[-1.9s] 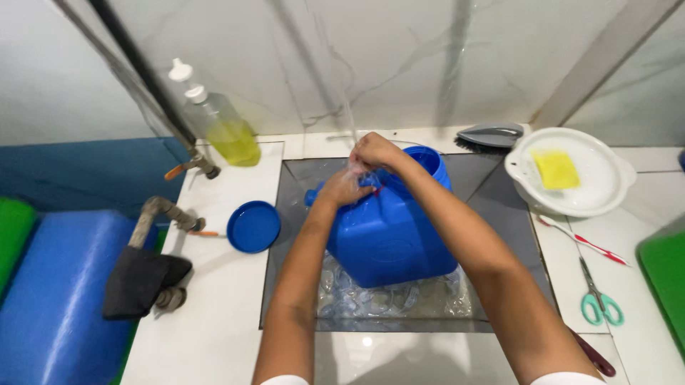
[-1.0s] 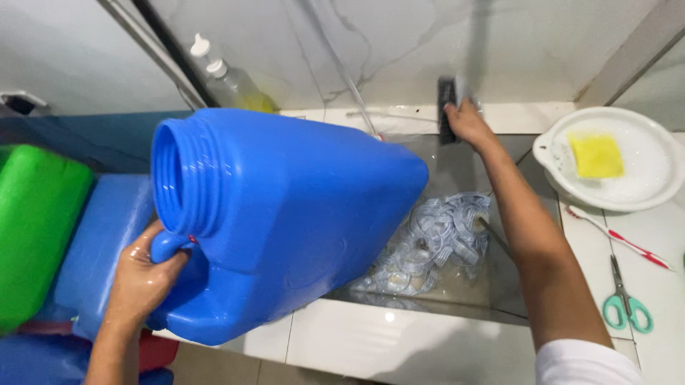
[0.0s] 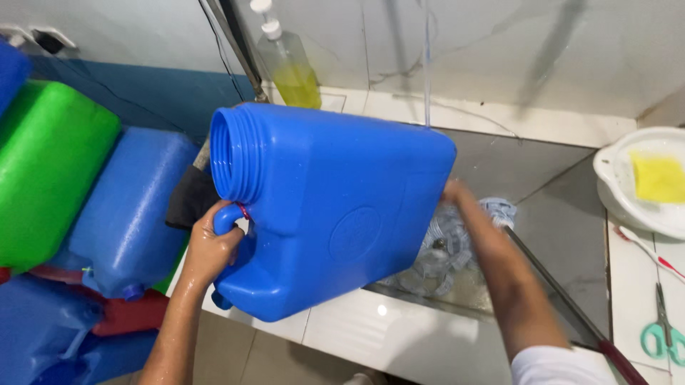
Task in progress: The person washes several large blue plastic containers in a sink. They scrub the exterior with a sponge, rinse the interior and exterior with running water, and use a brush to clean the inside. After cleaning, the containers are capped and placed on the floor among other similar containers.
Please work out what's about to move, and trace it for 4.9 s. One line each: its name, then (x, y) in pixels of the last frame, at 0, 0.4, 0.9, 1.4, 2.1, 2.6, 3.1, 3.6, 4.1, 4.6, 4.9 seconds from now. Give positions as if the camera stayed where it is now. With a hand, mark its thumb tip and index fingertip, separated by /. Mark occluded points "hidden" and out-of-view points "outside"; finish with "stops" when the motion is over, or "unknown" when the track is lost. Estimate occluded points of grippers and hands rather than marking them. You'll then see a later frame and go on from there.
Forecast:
large blue plastic container: (326, 205) (328, 207) (325, 205) (332, 210) (430, 236) (434, 242) (458, 223) (449, 212) (436, 218) (424, 206) (434, 201)
gray scrub brush: (447, 214) (427, 249) (432, 224) (433, 233) (555, 112) stops
left hand: (239, 231)/(244, 208) (239, 231)/(240, 198) (241, 229)/(245, 197) (247, 232)/(249, 200) (396, 236)/(407, 216) (381, 227)/(390, 217) (460, 217)/(450, 195) (437, 202)/(436, 182) (412, 199)/(407, 185) (415, 173)/(404, 169) (440, 163)/(424, 157)
right hand: (414, 173)/(407, 181) (408, 229)/(401, 228) (426, 202)/(422, 219) (417, 206)/(409, 221) (547, 122)/(548, 122) (581, 156)/(565, 155) (481, 126)/(476, 132) (433, 184)/(454, 188) (420, 162)/(443, 160) (421, 111)/(416, 116) (420, 101)/(415, 106)

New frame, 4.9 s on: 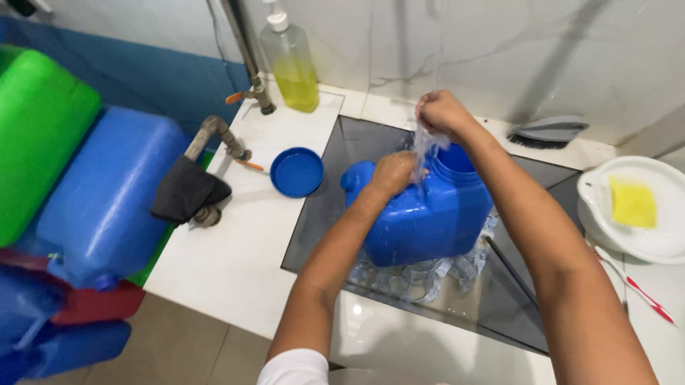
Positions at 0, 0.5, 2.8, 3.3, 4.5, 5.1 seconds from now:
large blue plastic container: (423, 209) (421, 229) (349, 105) (486, 143) (540, 189) (523, 186)
left hand: (432, 172)/(417, 164) (385, 188)/(389, 180) (216, 187)/(236, 174) (318, 45)/(316, 17) (238, 135)/(215, 117) (246, 137)/(224, 117)
right hand: (418, 109)/(413, 114) (408, 188)/(409, 157) outside (494, 174)/(487, 164) (469, 205)/(466, 195) (469, 205)/(468, 195)

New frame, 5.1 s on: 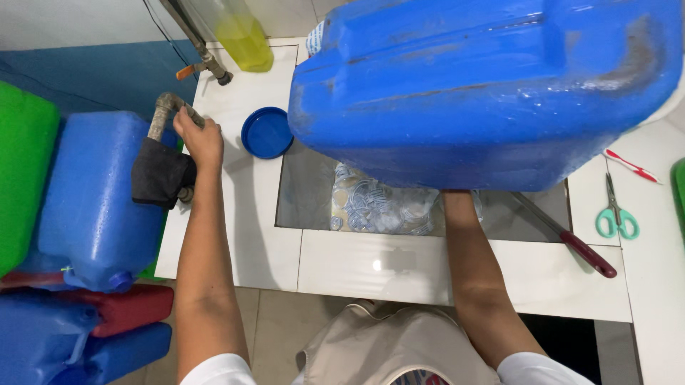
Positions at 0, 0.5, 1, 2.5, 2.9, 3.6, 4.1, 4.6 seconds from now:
large blue plastic container: (482, 91) (473, 76) (468, 52) (460, 199) stops
round blue screw cap: (267, 133) (267, 133) (267, 133) (356, 82) (376, 86) (379, 34) (382, 41) (464, 103)
orange tap lever: (186, 72) (186, 72) (186, 72) (186, 72) (186, 72) (186, 72) (186, 75) (199, 84)
left hand: (206, 113)/(179, 98) (240, 116)/(210, 101) (263, 68)/(269, 52) (339, 59)/(353, 65) (373, 49)/(382, 57) (370, 77)/(381, 64) (224, 72)/(201, 57) (271, 97)/(253, 85)
right hand: (437, 125)/(435, 116) (433, 114)/(430, 104) (437, 82)/(432, 70) (412, 61)/(412, 69) (371, 24)/(360, 34) (397, 81)/(383, 66) (395, 96)/(377, 82) (494, 82)/(494, 76)

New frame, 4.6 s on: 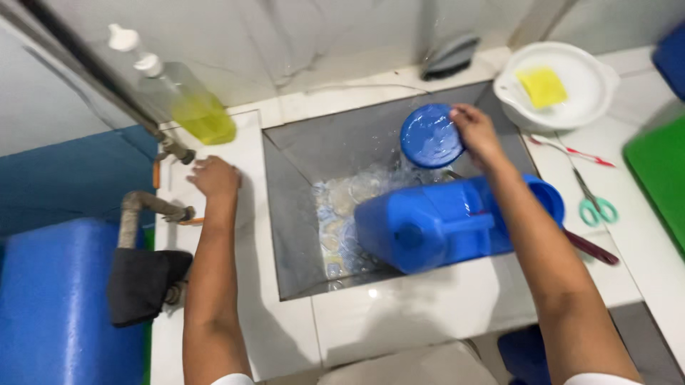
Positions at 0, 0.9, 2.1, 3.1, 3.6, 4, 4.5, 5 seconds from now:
large blue plastic container: (449, 222) (453, 215) outside outside outside outside outside outside
round blue screw cap: (432, 136) (522, 206) outside outside outside outside outside outside
left hand: (235, 163)/(212, 156) (442, 217)/(439, 211) outside outside outside outside outside outside
right hand: (448, 109)/(446, 104) (490, 175)/(505, 158) outside outside outside outside outside outside

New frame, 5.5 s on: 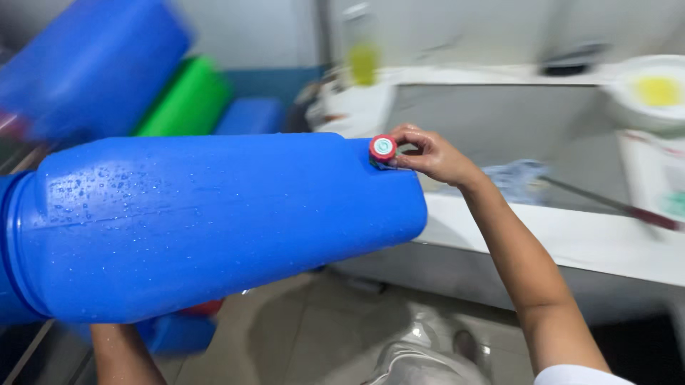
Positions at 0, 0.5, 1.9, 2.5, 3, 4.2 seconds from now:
large blue plastic container: (214, 219) (353, 137) (379, 178) (376, 173) (343, 167) (319, 153)
round blue screw cap: (15, 248) (240, 116) (288, 166) (284, 161) (241, 152) (210, 125)
teal-handled scissors: (674, 201) (675, 188) (535, 150) (539, 135) (538, 112) outside
red and white toothbrush: hidden (671, 160) (671, 160) (671, 160) (671, 160) (497, 113)
left hand: (128, 231)/(114, 237) (294, 129)/(285, 136) (287, 142)/(280, 153) (286, 143)/(279, 153) (273, 150)/(268, 159) (268, 143)/(265, 150)
right hand: (394, 162)/(385, 146) (637, 198)/(641, 188) (530, 177)/(535, 167) (509, 162)/(508, 159) (508, 146)/(513, 141) (476, 135)/(470, 122)

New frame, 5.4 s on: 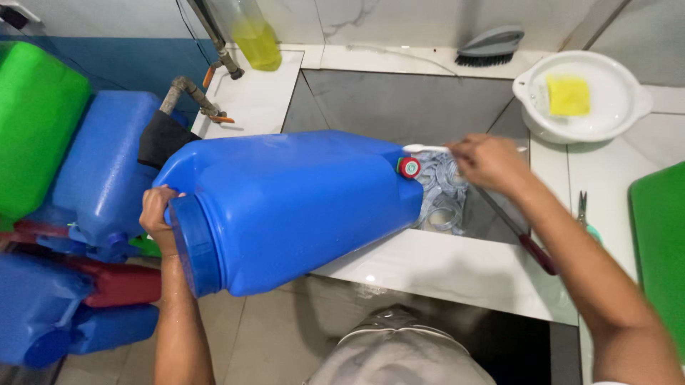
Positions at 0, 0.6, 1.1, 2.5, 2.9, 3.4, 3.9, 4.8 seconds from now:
large blue plastic container: (291, 205) (287, 211) (290, 208) outside outside outside (63, 379) hidden
round blue screw cap: (194, 245) (174, 276) (179, 265) outside outside outside (35, 373) hidden
red and white toothbrush: (449, 149) (438, 158) (486, 155) hidden hidden hidden hidden hidden
left hand: (186, 192)/(178, 195) (180, 208)/(176, 210) (182, 205)/(176, 208) outside outside outside (64, 370)/outside outside
right hand: (457, 162)/(449, 151) (449, 163)/(441, 157) (491, 160)/(487, 152) (113, 306)/(121, 309) (100, 292)/(104, 295) (58, 309)/(40, 296) (80, 302)/(62, 292) outside

